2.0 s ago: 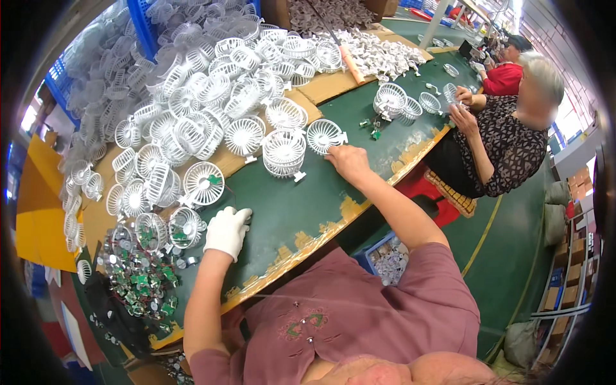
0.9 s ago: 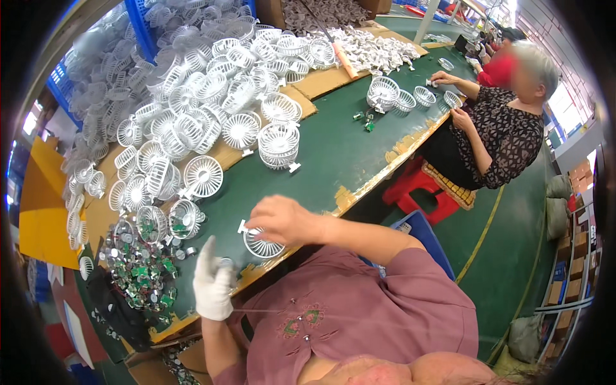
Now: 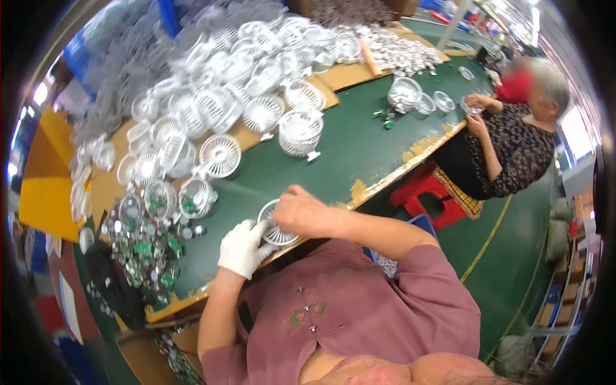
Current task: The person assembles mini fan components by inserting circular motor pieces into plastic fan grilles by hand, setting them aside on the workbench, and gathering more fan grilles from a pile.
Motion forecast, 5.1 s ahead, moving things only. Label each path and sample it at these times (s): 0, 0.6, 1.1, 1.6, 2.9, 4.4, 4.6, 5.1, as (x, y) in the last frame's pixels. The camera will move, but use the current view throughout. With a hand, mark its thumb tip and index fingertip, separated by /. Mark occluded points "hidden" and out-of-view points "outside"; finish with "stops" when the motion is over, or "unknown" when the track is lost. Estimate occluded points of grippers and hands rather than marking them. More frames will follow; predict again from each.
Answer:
white plastic fan grille: (278, 222) (280, 224) (286, 218) (360, 144) (375, 118) stops
white plastic fan grille: (300, 128) (300, 128) (300, 128) (300, 128) (278, 222) (274, 226) (276, 227) (291, 195)
left hand: (276, 247)/(267, 221) (277, 245)/(270, 233) (277, 243)/(273, 229) (217, 234)/(203, 221) (202, 223)/(200, 212) (268, 248)/(263, 236) (269, 250)/(266, 235) (198, 211)/(193, 201)
right hand: (283, 227)/(282, 220) (286, 233)/(285, 222) (294, 246)/(283, 225) (361, 167)/(357, 153) (285, 220)/(287, 208) (282, 236)/(280, 226) (282, 236)/(281, 227) (295, 203)/(287, 190)

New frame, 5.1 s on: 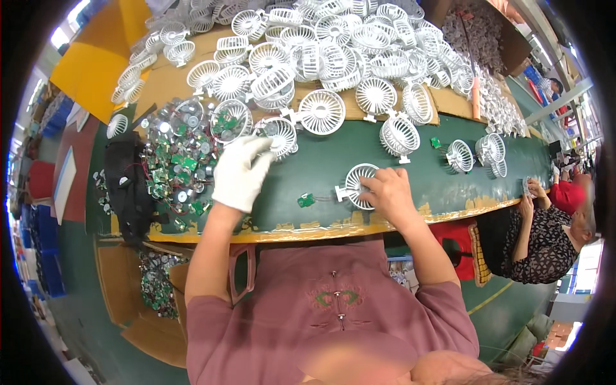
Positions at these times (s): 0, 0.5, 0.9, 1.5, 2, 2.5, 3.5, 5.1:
white plastic fan grille: (399, 135) (398, 134) (389, 148) (369, 184) (373, 181) (371, 183) (366, 184) (468, 135)
round motor with green circuit board: hidden hidden (274, 73) (315, 197) (347, 216) (378, 195) hidden hidden
left hand: (272, 157)/(270, 143) (282, 116)/(276, 115) (266, 60)/(269, 60) (313, 186)/(317, 185) (335, 202)/(342, 201) (350, 214)/(347, 197) (349, 202)/(350, 190) (334, 209)/(337, 192)
right hand: (364, 195)/(364, 179) (400, 152)/(404, 143) (409, 169)/(405, 165) (379, 185)/(384, 181) (352, 219)/(352, 203) (370, 205)/(373, 190) (365, 198)/(369, 186) (451, 150)/(460, 140)

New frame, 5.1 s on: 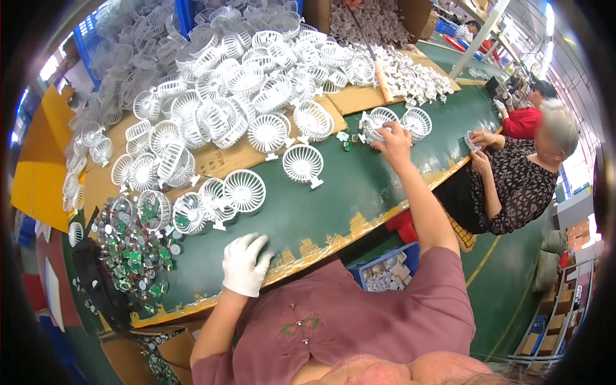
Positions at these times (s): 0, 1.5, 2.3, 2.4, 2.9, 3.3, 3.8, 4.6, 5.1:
white plastic fan grille: (380, 125) (380, 111) stops
white plastic fan grille: (244, 191) (293, 220) (294, 221) (294, 220) (288, 234) (277, 245) stops
round motor with green circuit board: hidden hidden hidden hidden (168, 139) (196, 240) (237, 267) (281, 248) hidden
left hand: (268, 255)/(264, 239) (191, 202)/(190, 196) (211, 202)/(207, 196) (214, 198)/(208, 193) (170, 152)/(163, 125) (205, 251)/(186, 227) (237, 267)/(234, 250) (285, 272)/(269, 244) (274, 269)/(271, 254)
right hand: (374, 145)/(378, 132) (292, 244)/(291, 238) (292, 243)/(291, 239) (292, 244)/(291, 239) (290, 255)/(289, 249) (287, 266)/(286, 260) (279, 279)/(268, 258) (289, 253)/(282, 242) (287, 255)/(288, 245)

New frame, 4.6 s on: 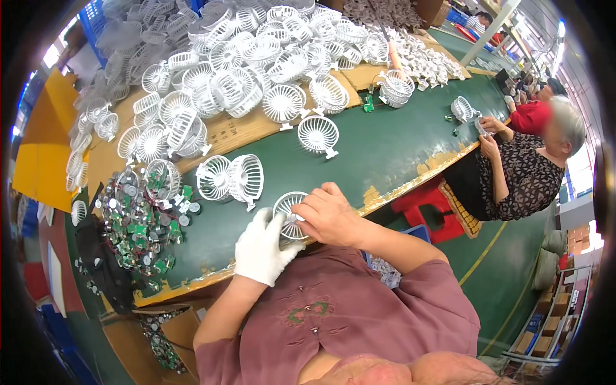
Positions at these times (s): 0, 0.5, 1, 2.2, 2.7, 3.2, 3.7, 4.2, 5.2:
white plastic fan grille: (294, 215) (296, 218) (297, 219) (404, 123) stops
white plastic fan grille: (246, 178) (246, 178) (246, 178) (248, 176) (297, 206) (283, 230) (283, 230) (287, 225) (277, 226)
white plastic fan grille: (216, 178) (216, 178) (216, 178) (216, 178) (198, 168) (213, 172) stops
round motor with green circuit board: hidden hidden hidden hidden hidden (248, 198) (292, 227) hidden hidden
left hand: (297, 243)/(282, 214) (284, 241)/(282, 225) (283, 241)/(282, 227) (201, 197)/(197, 188) (176, 163)/(178, 154) (235, 186)/(253, 192) (252, 232)/(268, 239) (286, 254)/(273, 236) (264, 250)/(265, 239)
right hand: (301, 224)/(295, 211) (299, 227)/(301, 216) (295, 231)/(297, 217) (261, 203)/(253, 190) (295, 230)/(300, 225) (286, 239)/(284, 217) (291, 232)/(277, 220) (296, 230)/(290, 224) (282, 233)/(279, 227)

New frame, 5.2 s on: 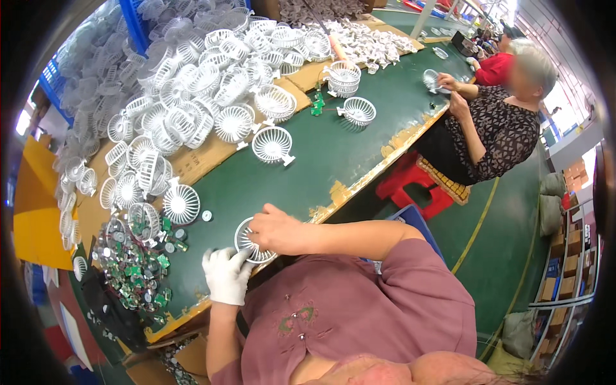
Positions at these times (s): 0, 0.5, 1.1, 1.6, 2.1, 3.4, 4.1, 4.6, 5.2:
white plastic fan grille: (272, 144) (272, 144) (272, 147) (266, 188) (254, 227) (269, 224) (266, 225) hidden hidden
white plastic fan grille: (255, 240) (261, 229) (261, 229) (261, 229) hidden hidden hidden hidden hidden
white plastic fan grille: (275, 102) (275, 102) (275, 102) (275, 102) (275, 102) (275, 102) (271, 103) (255, 223) (249, 221)
round motor with green circuit board: hidden hidden hidden (138, 229) (240, 252) hidden hidden hidden hidden
round motor with green circuit board: (207, 216) (207, 216) (207, 216) (207, 216) (207, 216) (207, 216) (164, 218) (132, 220) hidden
left hand: (250, 265)/(247, 254) (226, 237)/(219, 225) (167, 196)/(162, 186) (146, 230)/(134, 216) (243, 253)/(232, 234) (253, 252)/(240, 234) (240, 195)/(234, 189) (139, 224)/(128, 208) (250, 254)/(233, 226)
right hand: (262, 245)/(258, 241) (276, 213)/(262, 201) (296, 150)/(292, 147) (277, 221)/(273, 210) (263, 259)/(244, 237) (272, 233)/(259, 222) (280, 111)/(282, 111) (286, 228)/(278, 221) (259, 272)/(233, 253)

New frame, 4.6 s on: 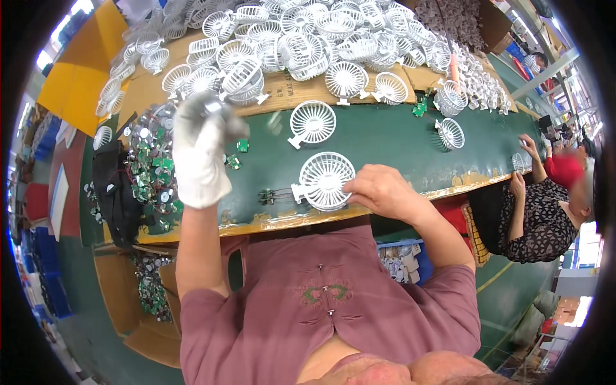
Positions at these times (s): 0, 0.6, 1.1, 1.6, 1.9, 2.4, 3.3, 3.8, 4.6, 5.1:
white plastic fan grille: (313, 122) (313, 122) (313, 122) (313, 122) (313, 122) (313, 122) (313, 122) (313, 122) (338, 166) (341, 172)
white plastic fan grille: (327, 179) (327, 174) (325, 182) (324, 184) (328, 186) (329, 177) (478, 126) stops
bunch of motors with green circuit boards: hidden (203, 119) (203, 119) (203, 119) (203, 119) (203, 119) (203, 119) (203, 119) (249, 121) (351, 127)
left hand: (217, 117)/(212, 94) (313, 207)/(305, 171) (312, 209)/(310, 185) (304, 204)/(308, 191) (307, 205)/(312, 192) (309, 206)/(300, 161) (318, 202)/(317, 180) (279, 185)/(273, 165) (248, 108)/(251, 103) (302, 108)/(306, 98)
right hand: (352, 200)/(349, 188) (309, 227)/(299, 197) (330, 189)/(326, 174) (327, 197)/(321, 179) (330, 199)/(325, 185) (315, 214)/(311, 183) (454, 127)/(458, 111) (329, 147)/(328, 141) (339, 191)/(340, 184) (332, 200)/(342, 195)

